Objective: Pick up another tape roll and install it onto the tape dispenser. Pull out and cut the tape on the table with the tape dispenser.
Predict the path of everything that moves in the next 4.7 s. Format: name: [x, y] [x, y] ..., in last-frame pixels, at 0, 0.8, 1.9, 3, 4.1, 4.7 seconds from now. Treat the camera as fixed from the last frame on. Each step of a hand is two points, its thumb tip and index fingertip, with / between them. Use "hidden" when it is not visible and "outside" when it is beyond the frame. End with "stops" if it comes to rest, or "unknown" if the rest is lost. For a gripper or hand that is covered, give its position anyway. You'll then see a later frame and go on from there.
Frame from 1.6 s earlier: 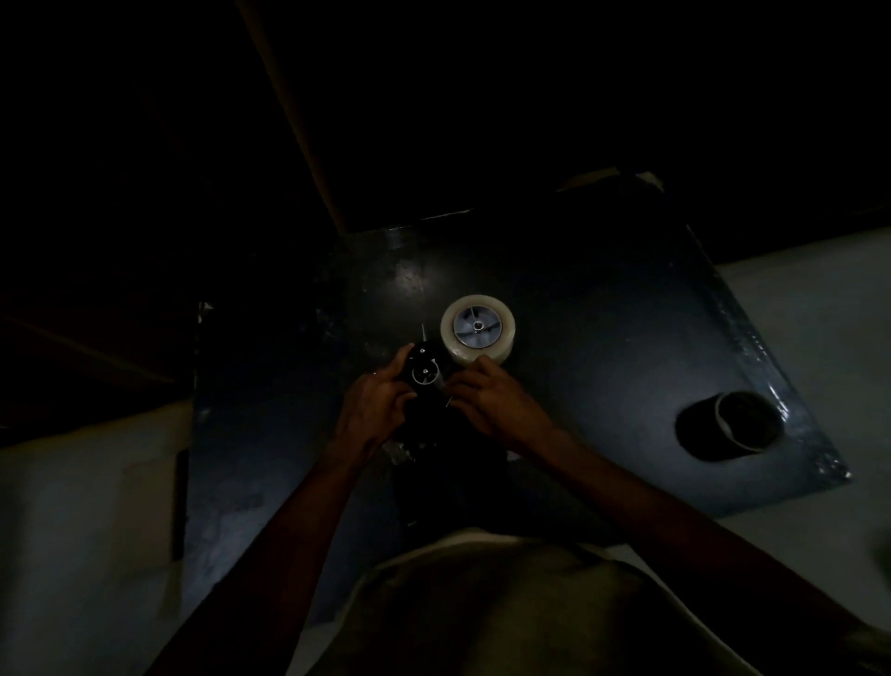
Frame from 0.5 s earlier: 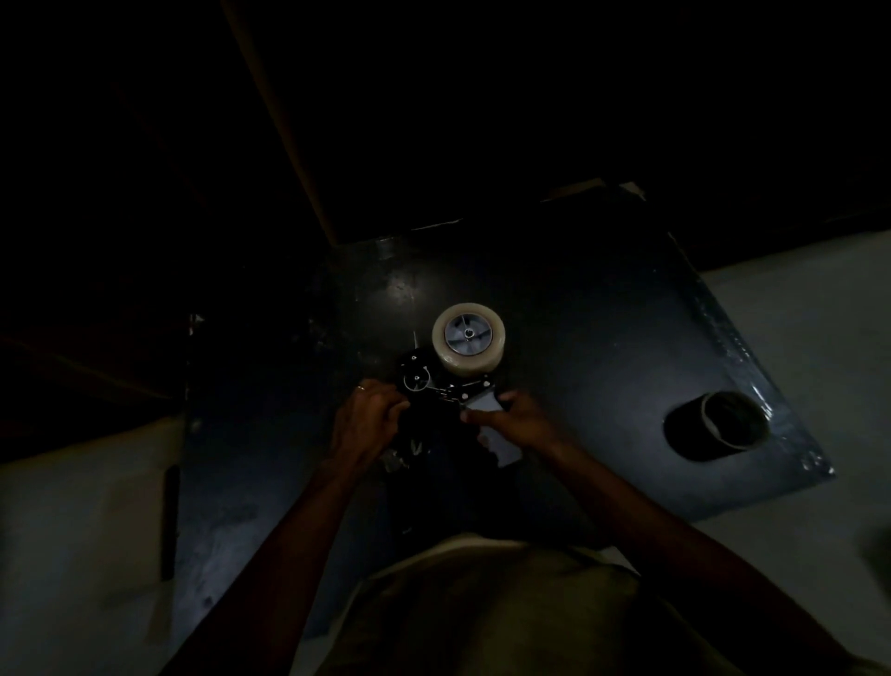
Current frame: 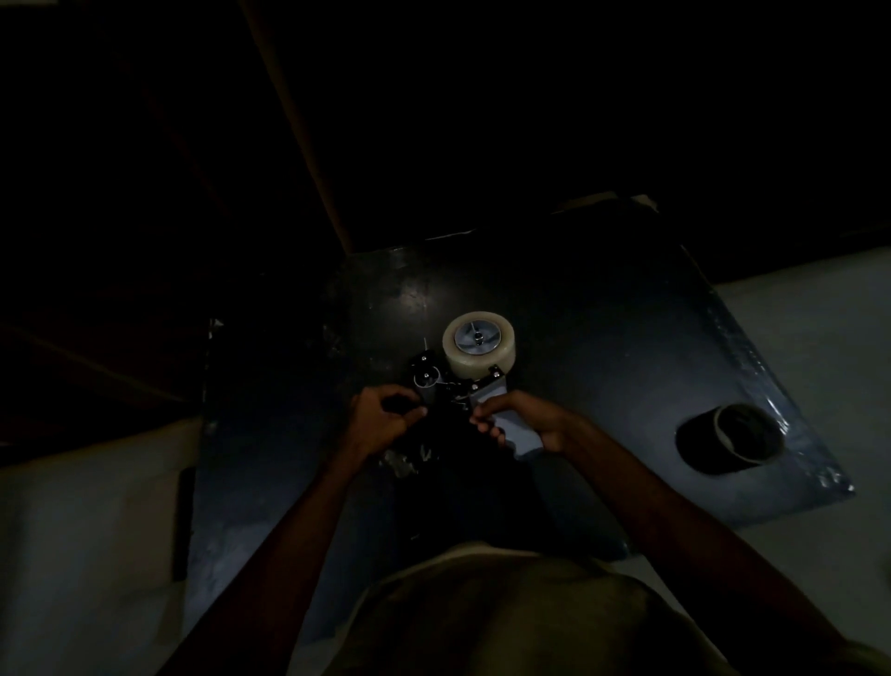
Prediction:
tape dispenser with clear tape roll: [471, 376] [481, 366] [488, 384] [506, 372] [489, 408] [510, 465]
left hand: [419, 415]/[420, 404] [417, 390]/[419, 383] [417, 416]/[423, 392] [444, 392]/[457, 360] [436, 411]/[448, 389] [466, 409]/[470, 375]
right hand: [476, 414]/[474, 422] [502, 365]/[487, 376] [513, 371]/[495, 394] [502, 424]/[509, 438] [498, 467]/[511, 475] [527, 521]/[534, 533]

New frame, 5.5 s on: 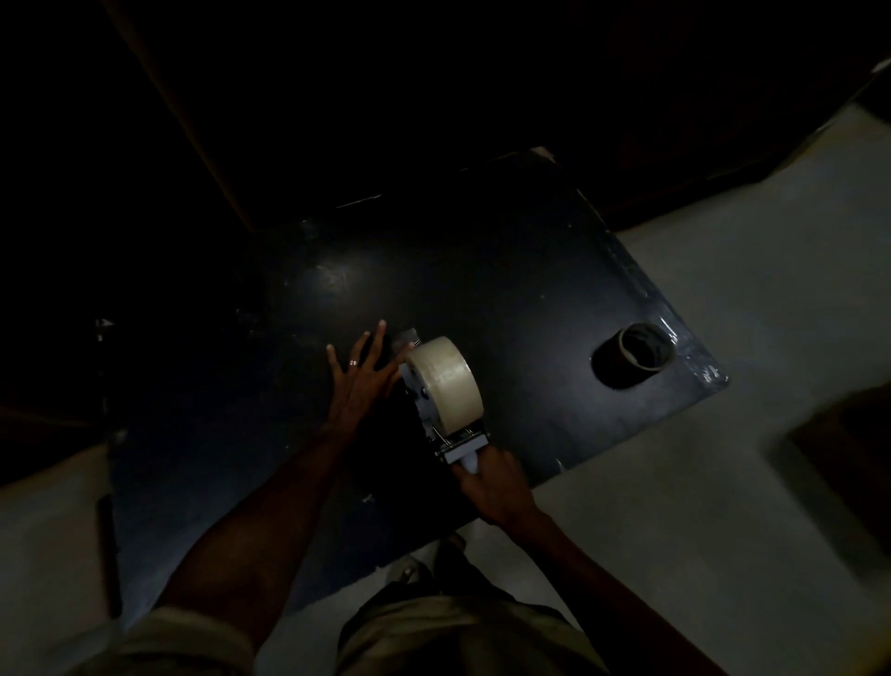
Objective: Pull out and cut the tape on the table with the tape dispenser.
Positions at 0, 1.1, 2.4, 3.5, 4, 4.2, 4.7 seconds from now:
tape dispenser with clear tape roll: [445, 407] [474, 467] [502, 523] [504, 533] [511, 548] stops
left hand: [398, 379]/[405, 347] [400, 374]/[406, 342] [432, 457]/[435, 418] [442, 497]/[453, 460] stops
right hand: [453, 461]/[464, 474] [486, 507]/[488, 533] [509, 590]/[513, 591] [520, 618]/[541, 646] [533, 628]/[555, 668] [529, 625]/[556, 675] [525, 618]/[542, 658]

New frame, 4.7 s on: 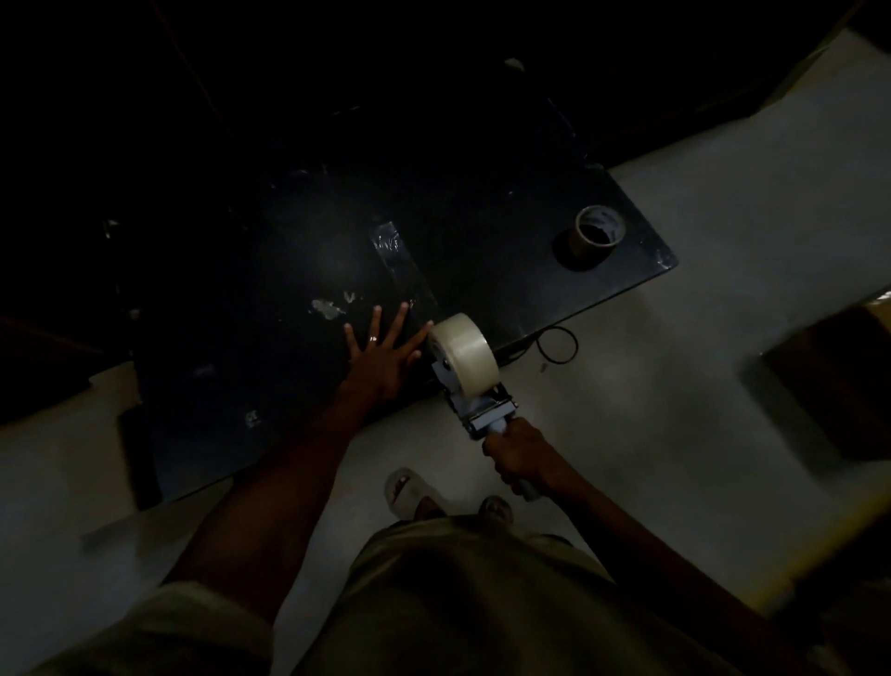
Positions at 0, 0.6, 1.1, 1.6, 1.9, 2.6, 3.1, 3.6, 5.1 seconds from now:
tape dispenser with clear tape roll: [469, 379] [467, 381] [467, 388] [463, 390] [464, 397] [515, 414] [527, 362] [491, 302] [428, 275]
left hand: [418, 350]/[426, 322] [419, 349]/[425, 318] [420, 351]/[430, 320] [418, 357]/[428, 323] [418, 361]/[430, 324] [420, 359]/[429, 328] [418, 364]/[407, 326] [432, 338]/[436, 316] [388, 321]/[393, 311]
right hand: [485, 434]/[496, 457] [478, 439]/[487, 449] [484, 449]/[495, 453] [473, 443]/[485, 447] [479, 453]/[495, 455] [522, 466]/[524, 488] [521, 426]/[514, 442] [472, 363]/[464, 375] [407, 332]/[396, 345]

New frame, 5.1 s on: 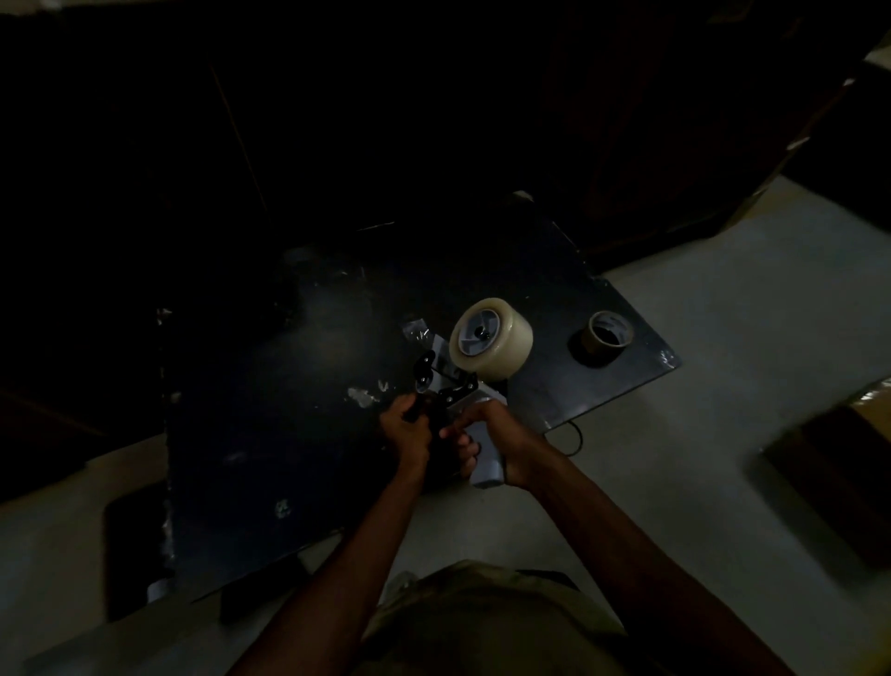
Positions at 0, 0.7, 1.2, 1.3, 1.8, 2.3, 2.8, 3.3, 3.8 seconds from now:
tape dispenser with clear tape roll: [477, 372] [474, 341] hidden hidden hidden hidden [439, 215] [435, 226] [437, 235]
left hand: [426, 411]/[432, 402] [415, 363]/[417, 356] [388, 324]/[387, 317] [375, 316]/[374, 311] [379, 285]/[378, 281] [364, 267]/[363, 264] [347, 278]/[346, 276] [351, 277]/[353, 275] [358, 296]/[360, 292]
right hand: [456, 424]/[447, 437] [456, 371]/[440, 378] unknown

